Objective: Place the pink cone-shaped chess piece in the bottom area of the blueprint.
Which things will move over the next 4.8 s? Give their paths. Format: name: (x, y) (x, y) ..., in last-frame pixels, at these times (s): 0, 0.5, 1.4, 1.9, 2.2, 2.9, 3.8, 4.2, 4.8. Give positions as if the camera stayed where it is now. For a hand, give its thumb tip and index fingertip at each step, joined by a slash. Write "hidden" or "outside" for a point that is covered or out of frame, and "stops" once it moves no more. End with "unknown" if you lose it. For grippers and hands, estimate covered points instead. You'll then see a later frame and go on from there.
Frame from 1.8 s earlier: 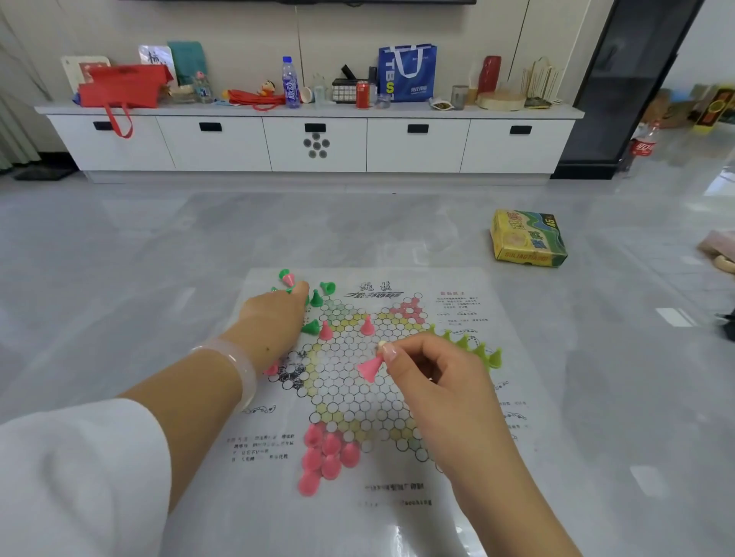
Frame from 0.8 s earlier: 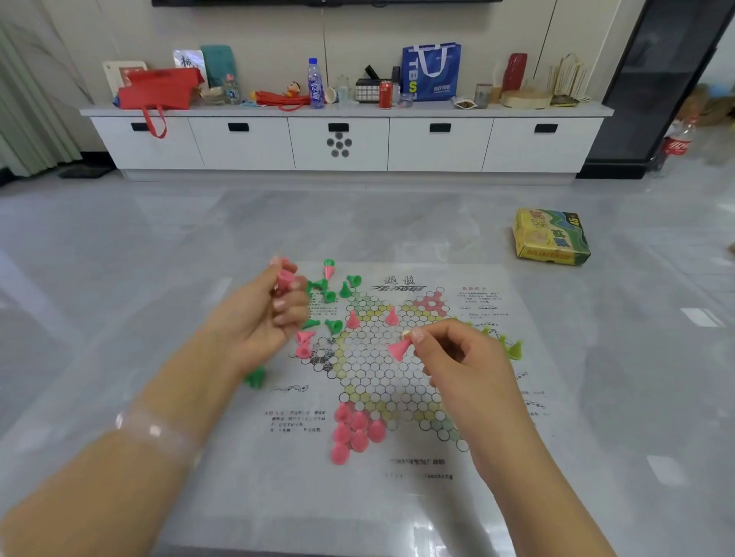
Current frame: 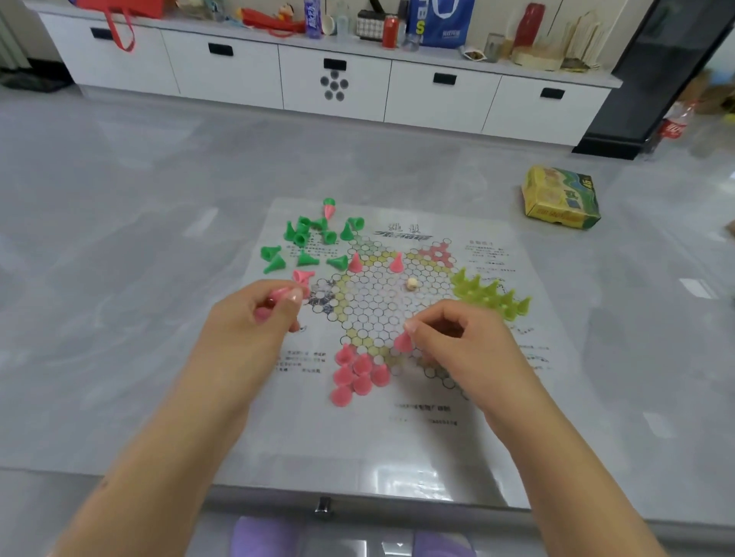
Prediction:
pink cone chess piece: (403, 342) (397, 360) (397, 368) stops
pink cone chess piece: (281, 294) (286, 298) (296, 300) (297, 301) (347, 313) hidden (380, 317) (376, 356) (376, 356)
pink cone chess piece: (263, 312) (270, 326) (280, 329) (282, 329) hidden hidden hidden hidden hidden
left hand: (295, 285)/(313, 288) (277, 288)/(306, 294) (288, 298)/(312, 301) (290, 296)/(312, 301) (349, 308)/(363, 312) (339, 307)/(350, 320) (314, 293)/(325, 293) (302, 296)/(313, 297) (303, 297)/(318, 297)
right hand: (404, 320)/(400, 334) (396, 347)/(394, 359) (392, 352)/(393, 364) (393, 346)/(391, 356) (384, 311)/(370, 317) (346, 331)/(336, 326) (387, 304)/(379, 315) (380, 346)/(375, 354) (381, 343)/(375, 352)

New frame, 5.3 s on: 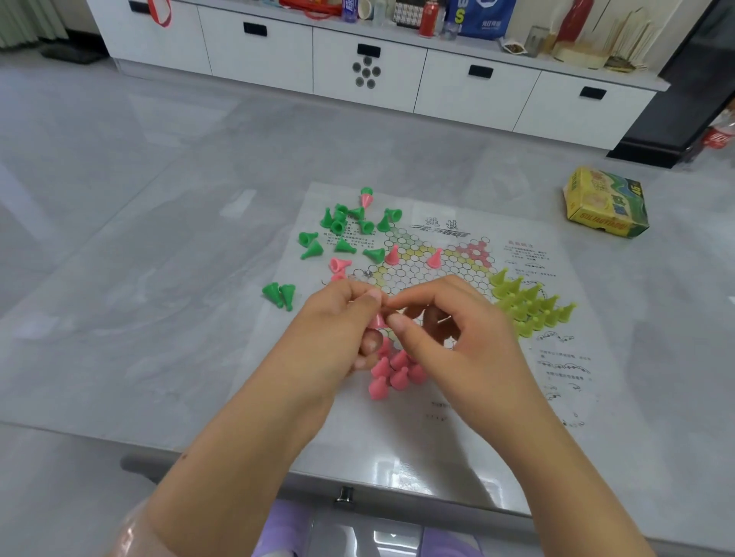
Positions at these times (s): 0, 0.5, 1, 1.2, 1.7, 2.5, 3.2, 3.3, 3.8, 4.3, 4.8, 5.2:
pink cone chess piece: (377, 322) (386, 327) (413, 303) (436, 309) (412, 304) (400, 341) stops
pink cone chess piece: hidden hidden hidden hidden hidden hidden hidden hidden hidden (446, 281) (459, 282) (424, 302)
pink cone chess piece: (339, 265) (339, 265) (339, 265) (339, 265) (339, 265) (339, 265) (339, 265) (339, 265) (339, 265) (341, 267) (345, 269) (336, 308)
left hand: (375, 294)/(391, 309) (388, 272)/(401, 295) (375, 279)/(378, 288) (366, 284)/(366, 297) (340, 290)/(348, 296) (341, 287)/(345, 298) (338, 291)/(348, 295) (328, 297)/(347, 294) (368, 282)/(409, 300) (351, 269)/(349, 250) (352, 259)/(362, 274) (341, 289)/(366, 291)
right hand: (382, 317)/(380, 311) (393, 305)/(389, 309) (424, 298)/(418, 298) (439, 297)/(438, 301) (423, 303)/(416, 301) (401, 331)/(398, 335) (402, 321)/(396, 328) (413, 302)/(403, 312) (367, 316)/(347, 289) (449, 275)/(455, 282) (471, 268)/(463, 268) (431, 294)/(425, 294)

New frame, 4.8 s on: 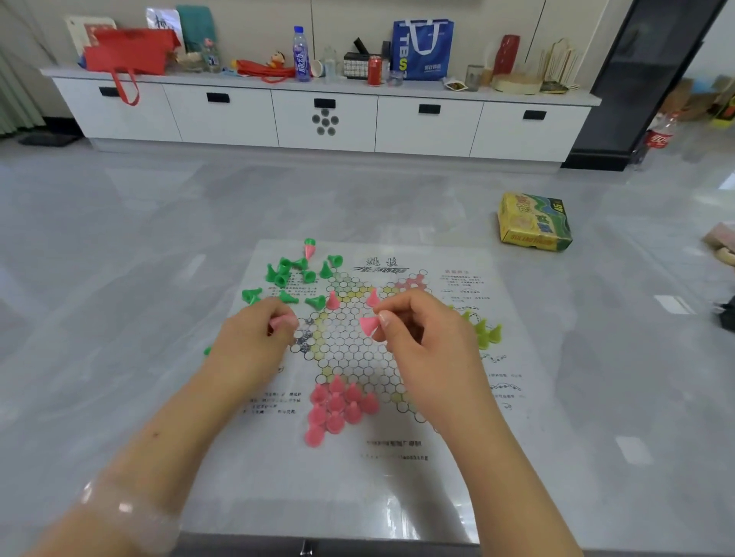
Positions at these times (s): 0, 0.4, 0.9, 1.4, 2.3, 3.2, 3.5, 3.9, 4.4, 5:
pink cone chess piece: (369, 325) (346, 346) (328, 368) (321, 377) stops
pink cone chess piece: (373, 299) (373, 299) (373, 299) (373, 299) (373, 299) (373, 299) (373, 295) (373, 287) (387, 322) (404, 363)
pink cone chess piece: (279, 323) (266, 363) (254, 362) (251, 358) (256, 344) hidden hidden hidden hidden hidden
left hand: (284, 312)/(296, 325) (269, 344)/(290, 344) (249, 340)/(275, 344) (244, 341)/(270, 341) (262, 312)/(274, 319) (378, 302)/(353, 292) (384, 296)/(372, 284) (372, 267)/(378, 296) (356, 333)/(344, 379) (318, 312)/(308, 350)
right hand: (376, 312)/(363, 314) (349, 338)/(337, 342) (332, 362)/(323, 370) (323, 370)/(314, 379) (370, 327)/(349, 328) (422, 316)/(397, 315) (423, 311)/(401, 312) (430, 305)/(412, 303) (349, 359)/(336, 356) (400, 363)/(401, 363)

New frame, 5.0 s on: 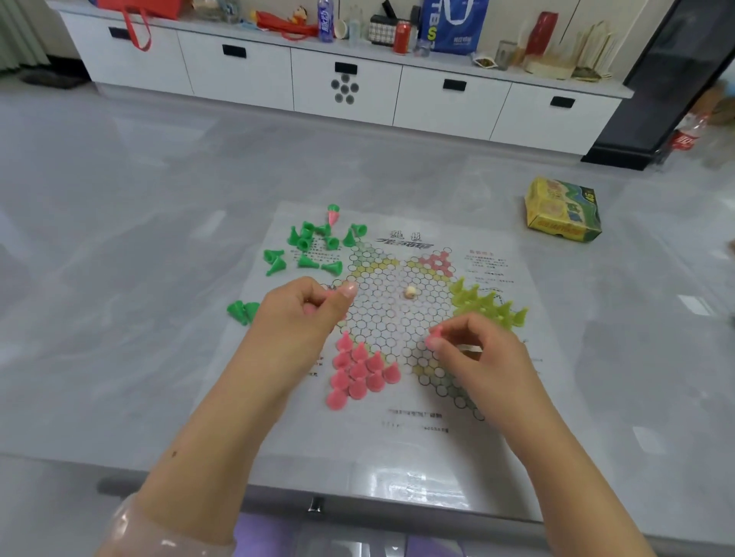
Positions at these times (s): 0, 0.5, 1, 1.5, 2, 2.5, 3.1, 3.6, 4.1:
pink cone chess piece: (434, 336) (409, 360) (408, 367) stops
pink cone chess piece: hidden (316, 293) (336, 302) (360, 326) (379, 337) (399, 348) (391, 356) stops
pink cone chess piece: hidden (295, 302) (314, 313) (337, 331) (358, 342) (315, 311) (330, 317) (342, 323) (359, 320)
left hand: (354, 276)/(339, 314) (337, 289)/(323, 305) (360, 298)/(341, 316) (377, 332)/(369, 327) (402, 339)/(389, 337) (350, 288)/(355, 294) (333, 292)/(345, 288) (339, 309)/(358, 294) (360, 306)/(375, 291)
right hand: (428, 336)/(430, 336) (407, 357)/(402, 359) (405, 361)/(402, 364) (410, 331)/(404, 321) (386, 323)/(380, 331) (406, 333)/(400, 346) (397, 345)/(391, 352) (411, 300)/(395, 306) (366, 313)/(356, 321)

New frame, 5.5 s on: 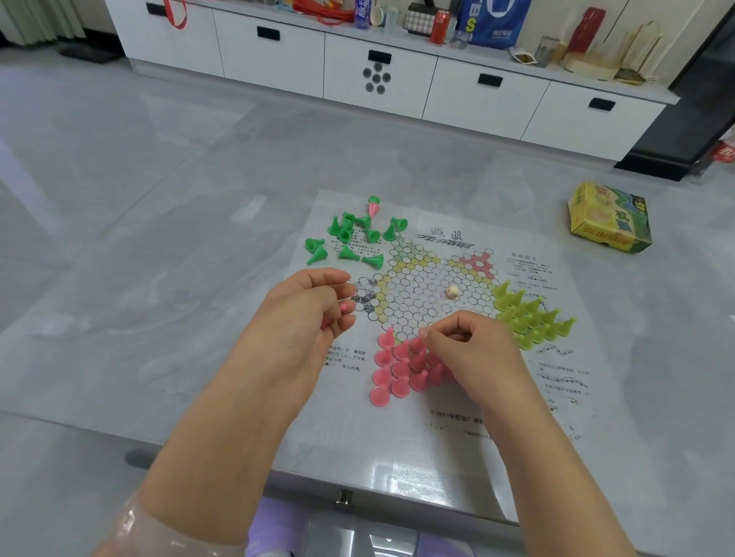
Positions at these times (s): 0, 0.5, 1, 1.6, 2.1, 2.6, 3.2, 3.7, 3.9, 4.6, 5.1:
pink cone chess piece: (347, 307) (368, 298) (384, 298) (431, 300) (405, 332) stops
pink cone chess piece: (373, 209) (373, 209) (373, 209) (373, 209) (373, 209) (373, 209) (373, 209) (373, 209) (377, 214) (402, 250) (404, 286)
left hand: (331, 317)/(351, 283) (373, 308)/(381, 285) (389, 302)/(410, 286) (351, 291)/(366, 269) (341, 288)/(360, 267) (335, 284)/(351, 260) (299, 282)/(319, 261) (377, 201)/(385, 196) (381, 200)/(384, 200) (418, 245)/(419, 241) (390, 272)/(406, 275)
right hand: (421, 330)/(420, 338) (428, 295)/(413, 294) (397, 304)/(388, 299) (440, 289)/(431, 295) (414, 326)/(407, 327) (411, 328)/(402, 329) (425, 306)/(411, 312) (470, 292)/(453, 284) (463, 288)/(446, 283) (442, 277)/(430, 270) (400, 289)/(400, 295)

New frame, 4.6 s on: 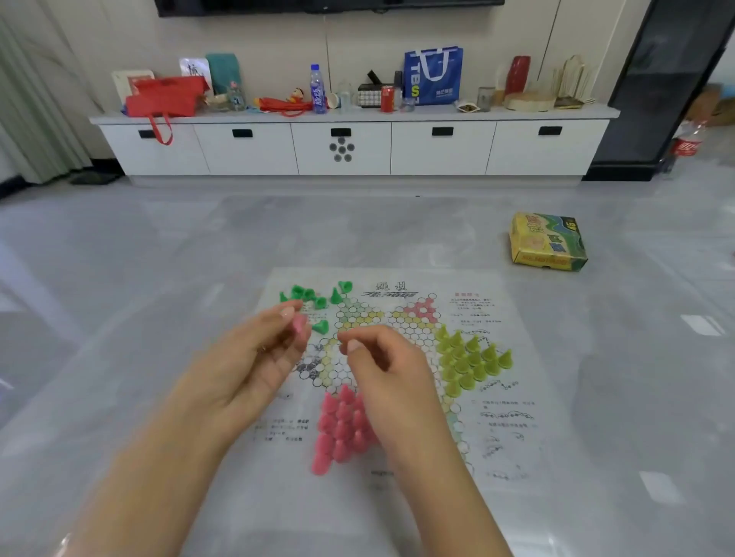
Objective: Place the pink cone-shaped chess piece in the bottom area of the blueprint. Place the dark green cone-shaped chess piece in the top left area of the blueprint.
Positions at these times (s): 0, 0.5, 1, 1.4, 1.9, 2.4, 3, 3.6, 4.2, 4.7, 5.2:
pink cone chess piece: (300, 324) (297, 359) (326, 332) (335, 367) (337, 370) (322, 386) stops
dark green cone chess piece: hidden hidden (270, 360) (261, 353) (249, 346) (241, 349) (238, 350) (234, 350) (248, 347) (272, 352) (312, 319)
left hand: (315, 316)/(317, 311) (295, 344)/(300, 347) (272, 344)/(276, 342) (263, 352)/(262, 341) (255, 343)/(248, 334) (251, 343)/(244, 335) (248, 343)/(241, 335) (245, 342)/(237, 333) (257, 341)/(252, 334) (282, 346)/(288, 345) (286, 335)/(295, 331)
right hand: (342, 341)/(326, 338) (291, 362)/(286, 369) (338, 327)/(328, 330) (338, 359)/(335, 356) (337, 360)/(330, 367) (324, 375)/(320, 381) (322, 377)/(321, 382) (322, 379)/(317, 384) (308, 321)/(292, 328) (282, 330)/(269, 332) (330, 310)/(317, 309)

